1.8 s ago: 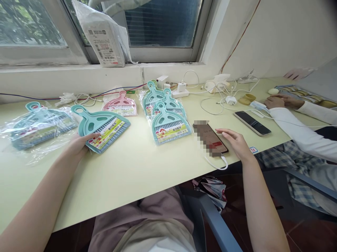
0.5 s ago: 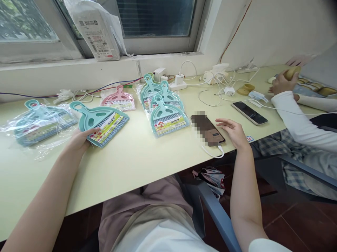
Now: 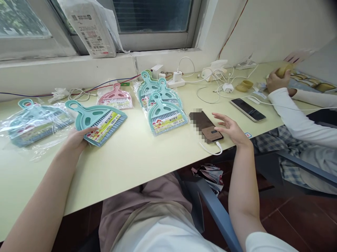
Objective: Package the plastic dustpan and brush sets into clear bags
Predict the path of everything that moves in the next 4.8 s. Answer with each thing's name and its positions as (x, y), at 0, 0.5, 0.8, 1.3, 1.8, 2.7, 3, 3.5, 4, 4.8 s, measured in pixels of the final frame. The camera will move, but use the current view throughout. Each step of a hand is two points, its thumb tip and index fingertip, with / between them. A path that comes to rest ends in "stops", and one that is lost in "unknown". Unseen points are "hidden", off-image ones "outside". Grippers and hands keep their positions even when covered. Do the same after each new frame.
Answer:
right hand: (214, 127)/(213, 115) (218, 123)/(216, 113) (219, 122)/(216, 113) (216, 124)/(214, 115) (216, 121)/(213, 115) (213, 117)/(204, 117) (212, 118)/(204, 117) (212, 119)/(205, 119) (210, 121)/(209, 111) (221, 122)/(220, 110)

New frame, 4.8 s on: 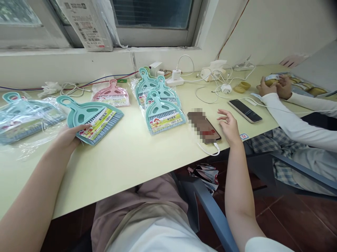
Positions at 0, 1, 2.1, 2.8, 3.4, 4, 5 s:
teal dustpan and brush set: (94, 120) (94, 120) (94, 121) (94, 121) (94, 121) (96, 121) (88, 115)
left hand: (92, 127)/(86, 117) (93, 126)/(86, 116) (93, 127)/(85, 116) (94, 127)/(85, 116) (94, 127)/(86, 116) (93, 127)/(85, 117) (85, 126)/(78, 113)
right hand: (219, 123)/(218, 110) (217, 123)/(217, 111) (196, 124)/(208, 113) (195, 125)/(207, 117) (195, 124)/(207, 121) (195, 125)/(208, 117) (97, 122)/(105, 117)

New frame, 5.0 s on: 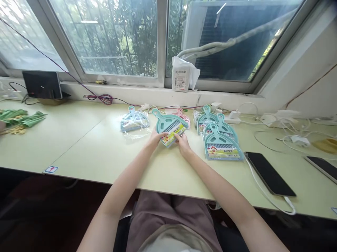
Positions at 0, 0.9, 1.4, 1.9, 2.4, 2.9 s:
teal dustpan and brush set: (171, 127) (178, 127) stops
left hand: (170, 133)/(165, 124) (175, 137)/(172, 130) (175, 136)/(175, 129) (175, 138)/(173, 129) (176, 137)/(173, 130) (177, 136)/(173, 129)
right hand: (175, 132)/(177, 131) (182, 133)/(184, 130) (183, 130)/(186, 130) (182, 130)/(185, 131) stops

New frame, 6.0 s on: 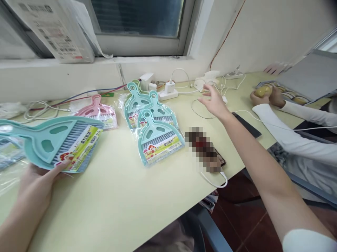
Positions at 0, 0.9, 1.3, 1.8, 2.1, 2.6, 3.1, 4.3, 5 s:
teal dustpan and brush set: (64, 143) (51, 142) (49, 143) (53, 142) (54, 141) (55, 142) (57, 143) (56, 142) (62, 142)
white charging cable: (185, 72) (172, 65) (171, 69) (169, 71) (169, 74) (174, 69) hidden hidden (181, 60)
right hand: (200, 102)/(204, 86) (168, 67)/(173, 73) (172, 68)/(179, 73) (172, 67)/(181, 74) (171, 70)/(176, 76) (170, 64)/(182, 54) unknown

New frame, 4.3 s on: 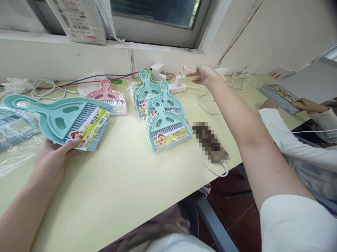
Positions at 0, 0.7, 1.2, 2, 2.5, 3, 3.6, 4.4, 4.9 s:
teal dustpan and brush set: (73, 122) (78, 123) (78, 124) (79, 123) (79, 124) (68, 122) (81, 125) (85, 126) (84, 126)
white charging cable: hidden (197, 56) (198, 71) (196, 72) (194, 69) (194, 73) stops
left hand: (84, 140)/(74, 129) (87, 140)/(77, 129) (86, 141)/(77, 131) (87, 141)/(77, 132) (86, 141)/(76, 131) (76, 142)/(64, 133) (86, 145)/(76, 132) (73, 143)/(75, 133) (77, 147)/(77, 132)

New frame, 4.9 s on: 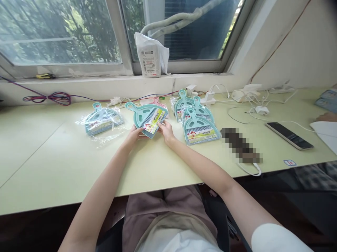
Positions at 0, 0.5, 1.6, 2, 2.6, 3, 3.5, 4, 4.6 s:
clear plastic bag: (104, 130) (104, 130) (104, 130) (104, 130) (104, 130) (104, 130) (104, 130) (110, 129) (111, 125)
left hand: (146, 128)/(144, 122) (151, 128)/(145, 121) (149, 128)/(145, 123) (150, 128)/(145, 123) (150, 128)/(145, 121) (151, 127)/(147, 122) (151, 128)/(147, 123) (127, 124)/(121, 118) (131, 130)/(133, 130)
right hand: (157, 122)/(159, 122) (158, 122)/(159, 122) (157, 125)/(158, 122) (156, 123)/(157, 122) (156, 121)/(158, 121) (154, 121)/(157, 121) (153, 122)/(157, 122) (155, 126)/(157, 124) (154, 128)/(156, 126)

